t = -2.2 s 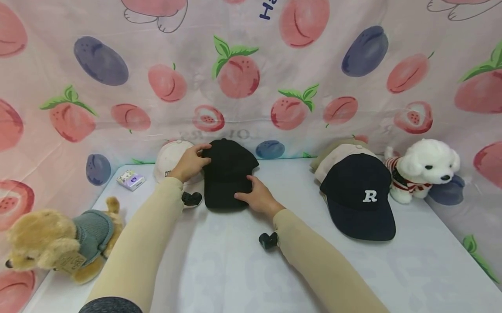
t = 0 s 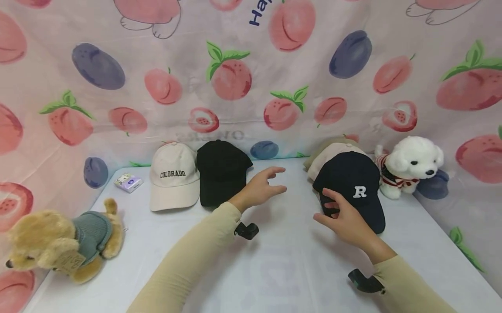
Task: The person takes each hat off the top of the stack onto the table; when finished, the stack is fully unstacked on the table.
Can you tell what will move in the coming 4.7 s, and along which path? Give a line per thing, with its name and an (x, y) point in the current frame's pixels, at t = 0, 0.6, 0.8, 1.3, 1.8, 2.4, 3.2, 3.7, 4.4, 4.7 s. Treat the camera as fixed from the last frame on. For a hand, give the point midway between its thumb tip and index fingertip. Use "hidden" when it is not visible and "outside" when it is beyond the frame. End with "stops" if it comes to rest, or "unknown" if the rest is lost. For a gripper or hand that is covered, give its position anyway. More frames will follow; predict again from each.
navy cap with white R: (352, 188) (352, 188) (351, 191) (352, 191) (352, 191) (352, 194) (353, 199) (347, 194) (321, 190) (309, 191)
left hand: (288, 178) (315, 179) (321, 179) (331, 178) (331, 175) (333, 176) (341, 175) (332, 170) (304, 165) (290, 167)
right hand: (319, 201) (358, 202) (369, 202) (377, 201) (372, 204) (370, 207) (373, 205) (369, 200) (346, 198) (333, 198)

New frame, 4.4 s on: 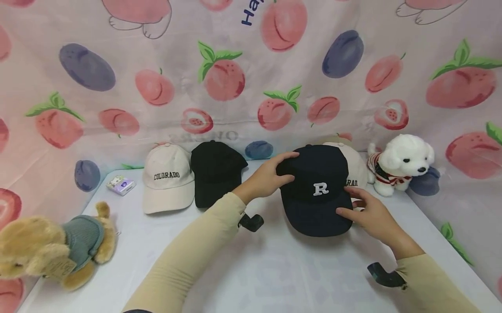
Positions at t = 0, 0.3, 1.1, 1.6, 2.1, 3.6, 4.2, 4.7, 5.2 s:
navy cap with white R: (315, 190) (304, 191) (265, 195) (240, 203) (221, 212) (169, 235) (160, 240) (153, 243) (146, 241)
left hand: (298, 164) (285, 166) (246, 170) (224, 176) (212, 182) (163, 194) (156, 203) (150, 205) (143, 203)
right hand: (340, 196) (327, 197) (292, 202) (269, 210) (251, 218) (206, 239) (195, 243) (187, 246) (180, 250)

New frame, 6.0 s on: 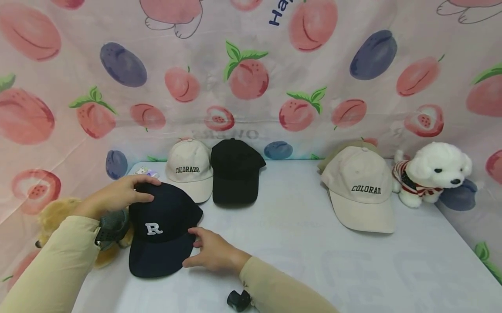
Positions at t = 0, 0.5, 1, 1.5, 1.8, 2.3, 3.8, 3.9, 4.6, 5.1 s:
navy cap with white R: (162, 229) (163, 224) (164, 222) (166, 219) (171, 221) stops
left hand: (161, 190) (163, 186) (164, 183) (168, 174) (179, 176) (208, 184) (291, 189) (296, 188) (322, 179) (327, 176)
right hand: (188, 246) (186, 245) (186, 246) (190, 245) (199, 244) (233, 238) (337, 214) (344, 213) (374, 209) (381, 211)

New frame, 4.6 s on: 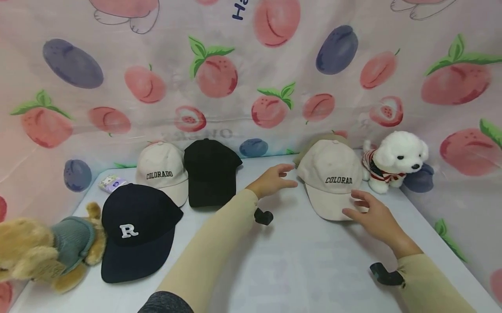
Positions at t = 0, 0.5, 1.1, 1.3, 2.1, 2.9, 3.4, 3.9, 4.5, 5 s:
cream Colorado cap: (332, 178) (332, 178) (333, 179) (334, 182) (336, 187) (338, 191) (336, 195) (324, 195) (291, 198) (265, 204)
left hand: (297, 174) (301, 171) (310, 169) (308, 167) (318, 173) (331, 173) (326, 175) (308, 175) (276, 175) (248, 179)
right hand: (346, 199) (354, 200) (353, 201) (354, 202) (357, 202) (358, 203) (357, 204) (347, 204) (319, 209) (295, 217)

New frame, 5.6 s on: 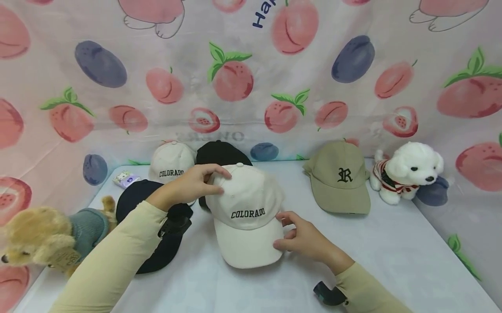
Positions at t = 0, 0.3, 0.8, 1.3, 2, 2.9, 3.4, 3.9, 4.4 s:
cream Colorado cap: (246, 214) (233, 220) (221, 222) (215, 228) (209, 226) stops
left hand: (229, 184) (215, 188) (202, 191) (197, 196) (194, 195) (198, 191) (205, 191) (202, 190) (197, 187)
right hand: (276, 230) (265, 235) (253, 236) (244, 243) (236, 244) (240, 237) (243, 232) (241, 235) (236, 240)

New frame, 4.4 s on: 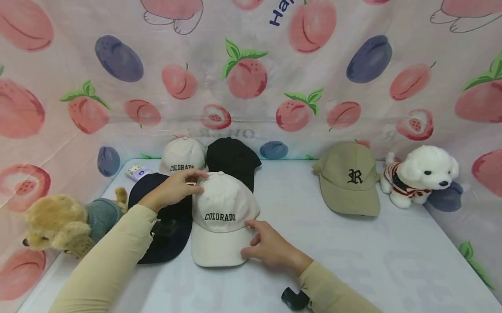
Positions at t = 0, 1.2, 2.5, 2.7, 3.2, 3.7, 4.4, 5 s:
cream Colorado cap: (223, 217) (233, 207) stops
left hand: (208, 183) (257, 176) (321, 189) (317, 190) (315, 190) stops
right hand: (245, 236) (305, 220) (368, 210) (368, 212) (370, 209) (373, 206) (373, 206) (375, 210)

